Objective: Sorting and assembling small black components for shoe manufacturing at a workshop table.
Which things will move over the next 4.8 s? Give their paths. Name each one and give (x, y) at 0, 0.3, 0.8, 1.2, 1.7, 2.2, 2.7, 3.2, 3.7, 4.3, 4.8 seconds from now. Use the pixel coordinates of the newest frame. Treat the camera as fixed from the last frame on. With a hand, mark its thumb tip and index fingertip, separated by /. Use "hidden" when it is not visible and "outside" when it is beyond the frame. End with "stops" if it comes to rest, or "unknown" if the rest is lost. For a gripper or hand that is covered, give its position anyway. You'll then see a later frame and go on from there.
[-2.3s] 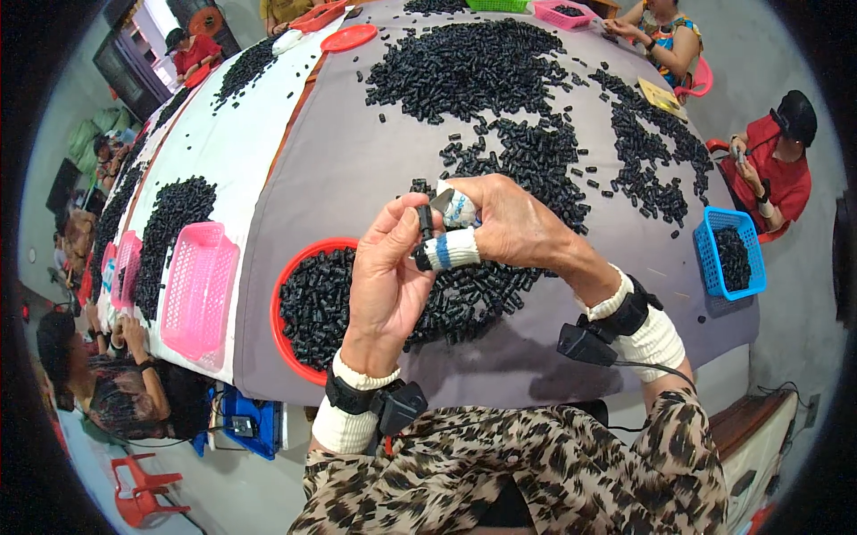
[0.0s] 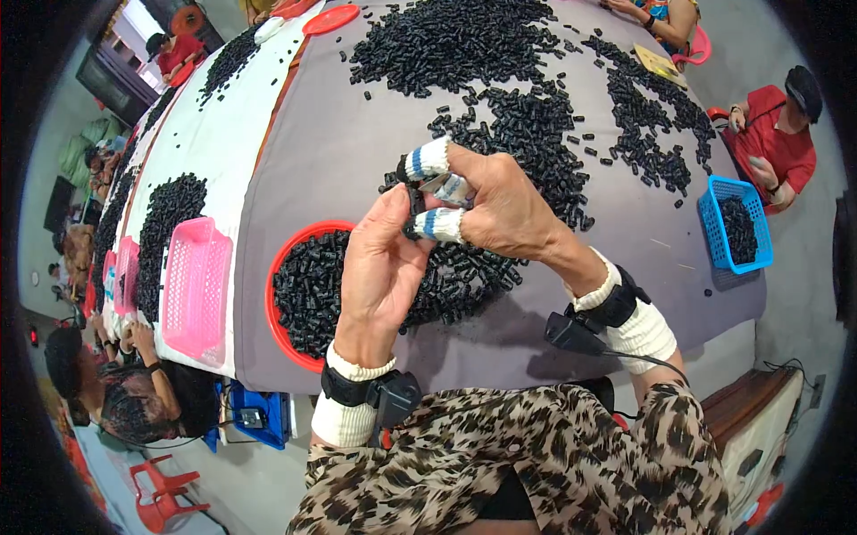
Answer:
small blade with white and blue wrapped handle: (451, 190) (472, 178) (476, 176) (430, 187) (415, 192) (425, 192) (422, 186) (413, 197) stops
small black cylindrical component: (415, 201) (426, 193) (424, 202) (395, 203) (392, 206) (395, 201) (396, 204) (385, 209) (390, 211) (396, 213) (400, 214)
left hand: (388, 195)/(410, 182) (403, 206)/(428, 197) (400, 194)/(422, 178) (367, 196)/(392, 179) (364, 199)/(386, 179) (369, 200)/(393, 176) (386, 200)/(393, 176) (358, 211)/(384, 182) (369, 205)/(389, 179) stops
right hand: (427, 210)/(419, 175) (435, 212)/(430, 176) (435, 221)/(435, 168) (410, 241)/(427, 204) (399, 246)/(417, 215) (407, 242)/(423, 212) (406, 229)/(420, 201) (396, 241)/(410, 209) (402, 248)/(420, 217) (403, 242)/(422, 219) (406, 243)/(420, 224)

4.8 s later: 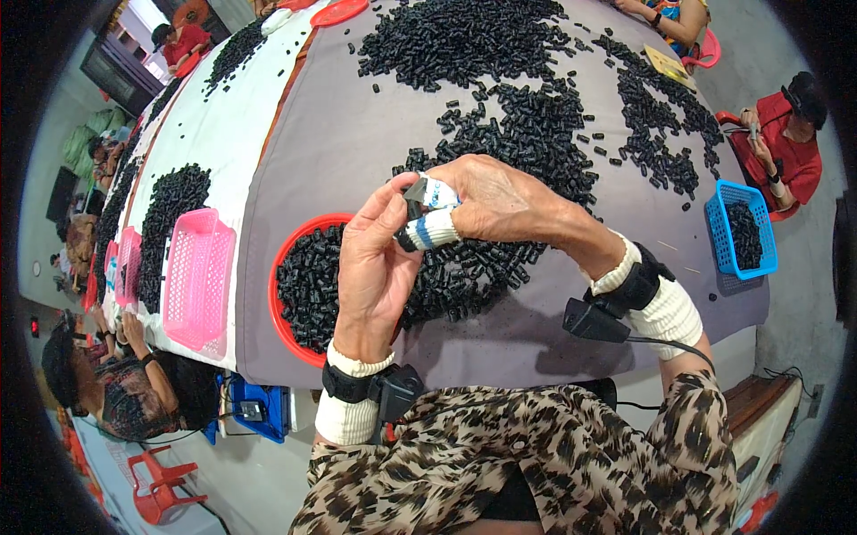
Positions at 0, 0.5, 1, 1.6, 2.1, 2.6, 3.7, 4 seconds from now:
small blade with white and blue wrapped handle: (431, 193) (441, 188) (439, 195) (451, 195) (548, 174) (559, 205) (450, 183) (451, 175)
small black cylindrical component: (414, 207) (410, 204) (418, 208) (365, 211) hidden hidden hidden hidden
left hand: (388, 201)/(406, 175) (386, 200)/(402, 177) (390, 203)/(411, 178) (352, 208)/(358, 188) (458, 249)/(456, 239) (489, 253)/(489, 241) (387, 203)/(398, 175) (384, 198)/(400, 178)
right hand: (419, 237)/(433, 219) (420, 240)/(437, 215) (421, 247)/(437, 218) (432, 239)/(460, 222) (544, 202)/(543, 205) (547, 228)/(554, 230) (418, 221)/(409, 171) (418, 214)/(414, 172)

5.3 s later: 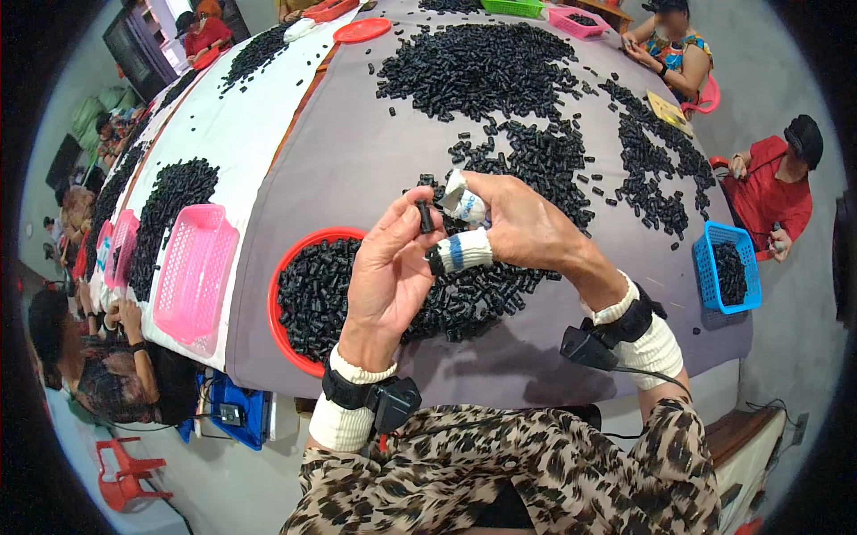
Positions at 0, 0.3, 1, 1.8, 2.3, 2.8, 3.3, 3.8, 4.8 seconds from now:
small blade with white and blue wrapped handle: (463, 203) (455, 206) (457, 212) (469, 208) (464, 207) (463, 215) (461, 216) (460, 221) (468, 211)
small black cylindrical component: (424, 217) (429, 220) (439, 226) (439, 223) (445, 227) (444, 229) (443, 231) (445, 234) (446, 226)
left hand: (404, 210)/(421, 191) (401, 211)/(423, 194) (415, 213)/(438, 195) (412, 216)/(436, 196) (433, 214)/(446, 200) (417, 217)/(440, 199) (418, 218)/(438, 203) (424, 219)/(439, 207) (424, 212)/(443, 200)
right hand: (442, 252)/(453, 217) (435, 253)/(452, 224) (446, 256)/(458, 229) (448, 256)/(465, 229) (447, 249)/(466, 224) (452, 261)/(462, 236) (445, 259)/(461, 237) (443, 259)/(460, 239) (446, 255)/(466, 233)

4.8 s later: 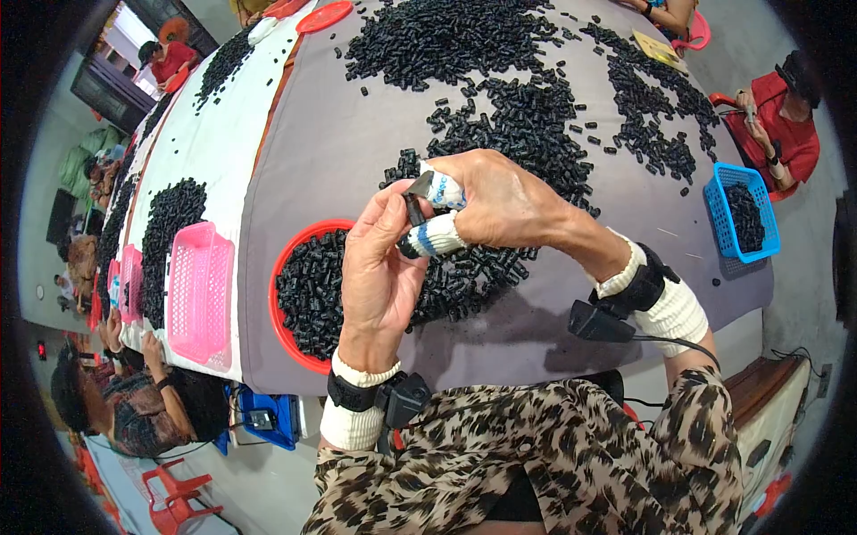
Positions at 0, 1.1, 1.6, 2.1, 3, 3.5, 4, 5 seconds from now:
small black cylindrical component: (414, 209) (417, 221) (418, 222) (419, 221) (423, 222) (417, 222) (411, 217) (383, 225)
left hand: (386, 199)/(407, 180) (391, 207)/(408, 189) (393, 208)/(410, 188) (390, 207)/(409, 189) (397, 202)/(413, 191) (389, 213)/(407, 190) (386, 207)/(405, 189) (362, 228)/(370, 195)
right hand: (417, 242)/(440, 212) (421, 251)/(444, 223) (423, 248)/(436, 221) (425, 251)/(444, 223) (435, 253)/(443, 226) (429, 251)/(446, 226) (424, 248)/(437, 222) (419, 246)/(437, 218)

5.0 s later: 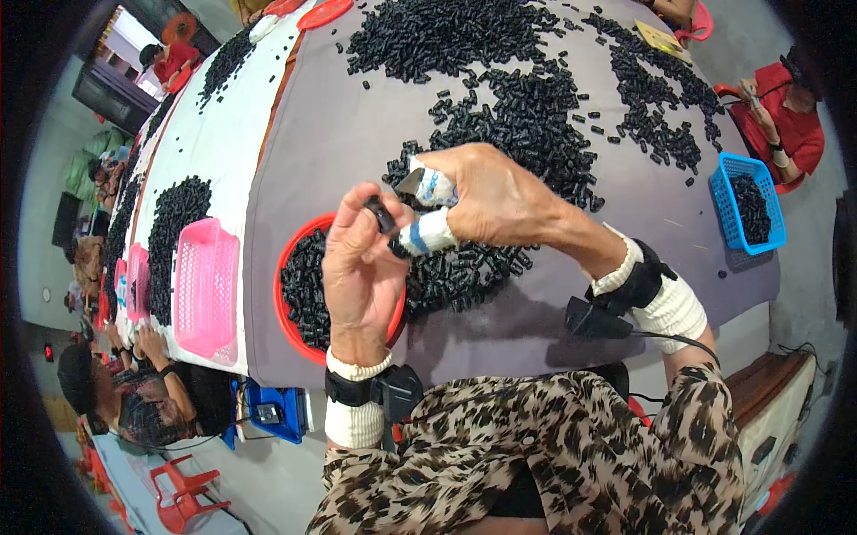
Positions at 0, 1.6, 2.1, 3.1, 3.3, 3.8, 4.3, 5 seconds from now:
small blade with white and blue wrapped handle: (427, 185) (490, 182) (453, 190) (446, 181) (453, 177) (448, 189) (429, 184) (424, 193)
small black cylindrical component: hidden (424, 203) (424, 195) (397, 202) (401, 201) (405, 210) (394, 205) (401, 210)
left hand: (359, 217)/(367, 185) (409, 192)/(421, 184) (407, 196)/(417, 180) (370, 194)/(393, 172) (378, 192)/(397, 168) (385, 203)/(406, 179) (375, 209)/(390, 177) (380, 206)/(395, 176)
right hand: (416, 235)/(435, 206) (470, 215)/(483, 200) (429, 208)/(429, 173) (410, 214)/(429, 188) (413, 216)/(435, 187) (414, 226)/(439, 192) (416, 232)/(435, 199) (413, 240)/(428, 205)

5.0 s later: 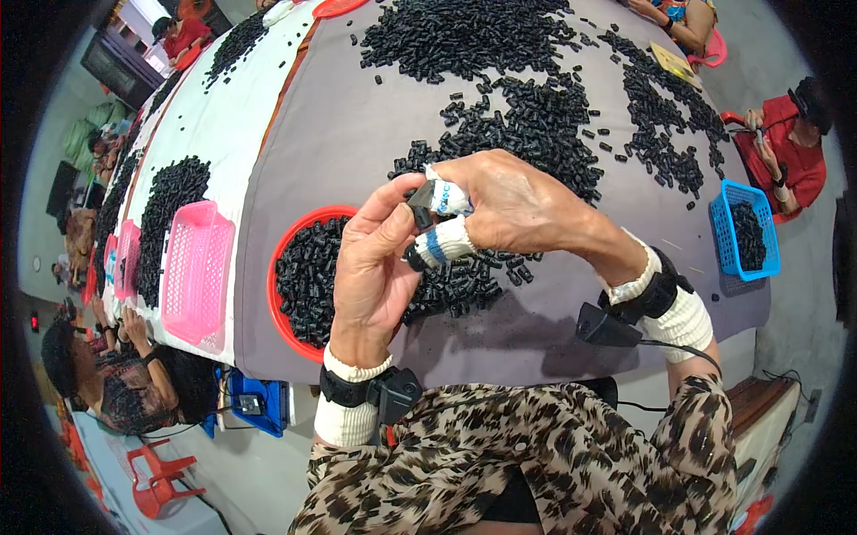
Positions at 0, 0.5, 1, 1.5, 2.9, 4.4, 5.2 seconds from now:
small blade with white and blue wrapped handle: (442, 197) (445, 185) (447, 195) (445, 199) (448, 187) (452, 191) (507, 178)
small black cylindrical component: (419, 211) (416, 205) (426, 213) (428, 217) (427, 214) (389, 216) hidden
left hand: (399, 205)/(415, 176) (394, 204)/(410, 169) (398, 210)/(414, 172) (401, 213)/(416, 177) (408, 195)/(425, 177) (364, 207)/(381, 191) (524, 295)/(537, 278)
right hand: (428, 243)/(444, 209) (430, 236)/(440, 212) (440, 246)/(454, 214) (429, 251)/(454, 214) (433, 244)/(449, 213) (436, 234)/(456, 217) (508, 200)/(512, 204)

